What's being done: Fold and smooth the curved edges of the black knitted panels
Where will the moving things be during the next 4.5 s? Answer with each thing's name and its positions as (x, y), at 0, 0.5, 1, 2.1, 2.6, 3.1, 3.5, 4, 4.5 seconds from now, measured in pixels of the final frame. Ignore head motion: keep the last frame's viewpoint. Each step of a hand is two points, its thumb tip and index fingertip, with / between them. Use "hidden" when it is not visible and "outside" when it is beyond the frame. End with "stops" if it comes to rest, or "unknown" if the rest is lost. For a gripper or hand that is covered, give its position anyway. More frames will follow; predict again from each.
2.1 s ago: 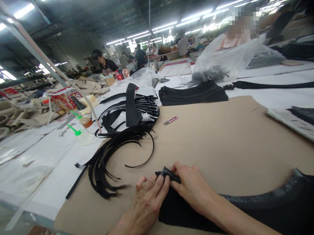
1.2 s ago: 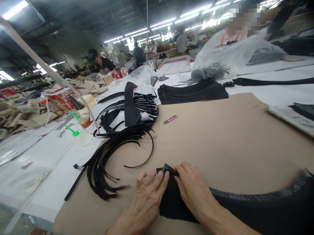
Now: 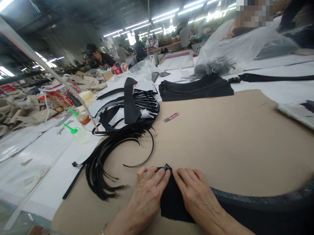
black curved knitted panel: (240, 211) (240, 211) (242, 210) (254, 212) (257, 206) (260, 207) (257, 208) (254, 206) (255, 206)
left hand: (158, 182)/(171, 172) (155, 184)/(170, 171) (155, 186)/(169, 174) (150, 194)/(168, 179) (159, 184)/(168, 178) (176, 177)/(185, 179) (176, 177)/(187, 181) (176, 184)/(185, 181) (168, 184)/(181, 179)
right hand: (184, 183)/(172, 172) (184, 183)/(171, 172) (182, 183)/(168, 167) (180, 182)/(168, 160) (184, 183)/(180, 178) (191, 183)/(186, 181) (192, 183)/(187, 183) (195, 185)/(188, 187) (195, 188)/(189, 190)

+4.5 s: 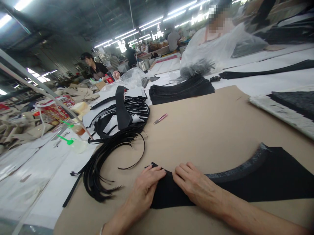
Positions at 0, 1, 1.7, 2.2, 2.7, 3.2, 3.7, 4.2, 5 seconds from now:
black curved knitted panel: (226, 186) (232, 186) (224, 188) (220, 189) (216, 190) (217, 197) (218, 195) (220, 197) (220, 204)
left hand: (156, 178)/(167, 173) (178, 183)/(184, 173) (180, 180)/(189, 180) (179, 192)/(189, 180) (179, 189)/(186, 178) (195, 187)/(203, 182) (195, 184)/(207, 184) (200, 198)/(210, 185) (175, 193)/(187, 182)
right hand: (181, 180)/(175, 182) (193, 183)/(185, 175) (195, 181)/(193, 180) (199, 184)/(198, 188) (206, 190)/(199, 181) (215, 188)/(207, 182) (220, 183)/(212, 185) (221, 187)/(217, 193) (219, 193)/(216, 198)

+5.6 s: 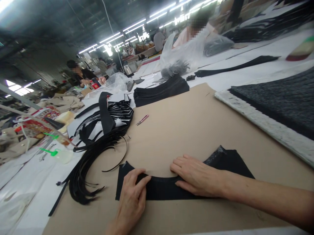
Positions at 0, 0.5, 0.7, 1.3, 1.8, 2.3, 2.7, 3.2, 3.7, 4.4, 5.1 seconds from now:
black curved knitted panel: (177, 189) (184, 189) (184, 189) (185, 189) (190, 195) (196, 194) (195, 194) (189, 193) (185, 195) (186, 196) (191, 198)
left hand: (144, 183)/(153, 176) (171, 184)/(181, 178) (171, 181)/(184, 179) (171, 203)/(181, 184) (179, 189)/(183, 176) (190, 191)/(197, 182) (193, 197)/(197, 184) (199, 187)/(208, 180) (199, 193)/(209, 180) (211, 185)/(218, 174) (221, 200)/(225, 183)
right hand: (179, 184)/(177, 178) (190, 178)/(185, 178) (193, 179)/(188, 182) (194, 182)/(193, 187) (200, 186)/(195, 180) (205, 181)/(204, 186) (207, 185)/(204, 186) (219, 179)/(213, 178) (222, 179)/(225, 183) (230, 181)/(223, 174) (238, 178)/(230, 179)

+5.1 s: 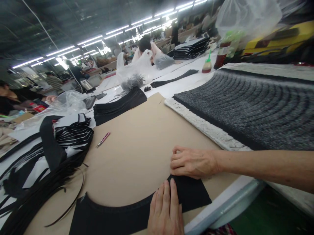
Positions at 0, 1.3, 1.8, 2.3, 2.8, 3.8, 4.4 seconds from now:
black curved knitted panel: (145, 213) (146, 212) (145, 211) (145, 210) (145, 209) (149, 205) (182, 194)
left hand: (172, 200)/(172, 183) (168, 192)/(175, 171) (167, 184)/(174, 167) (170, 182)/(178, 168) (172, 183)/(179, 167) (168, 181)/(178, 166) (170, 173)/(180, 159)
right hand: (179, 174)/(176, 177) (182, 168)/(181, 171) (181, 168)/(180, 169) (182, 167)/(180, 165) (184, 163)/(184, 166) (193, 159)/(185, 160) (194, 166)/(184, 164)

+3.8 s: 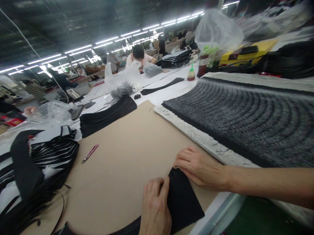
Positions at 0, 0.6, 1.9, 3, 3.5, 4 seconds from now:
black curved knitted panel: (139, 227) (174, 209) (177, 207) (166, 211) (129, 232) outside
left hand: (159, 194)/(169, 176) (161, 185)/(171, 169) (161, 188)/(170, 168) (157, 171)/(167, 164) (160, 191)/(170, 176) (160, 192)/(169, 177)
right hand: (182, 168)/(175, 170) (184, 175)/(174, 173) (184, 177)/(174, 173) (185, 176)/(174, 173) (184, 172)/(170, 169) (184, 180)/(168, 178)

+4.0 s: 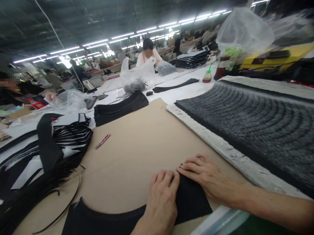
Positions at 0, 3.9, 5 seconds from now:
black curved knitted panel: (135, 220) (126, 128) (132, 124)
pink thread snips: (103, 141) hidden (96, 165)
left hand: (170, 186)/(179, 173) (97, 131)/(92, 130) (90, 164)/(89, 165)
right hand: (195, 178)/(179, 174) (148, 115)/(146, 116) (141, 126)/(137, 123)

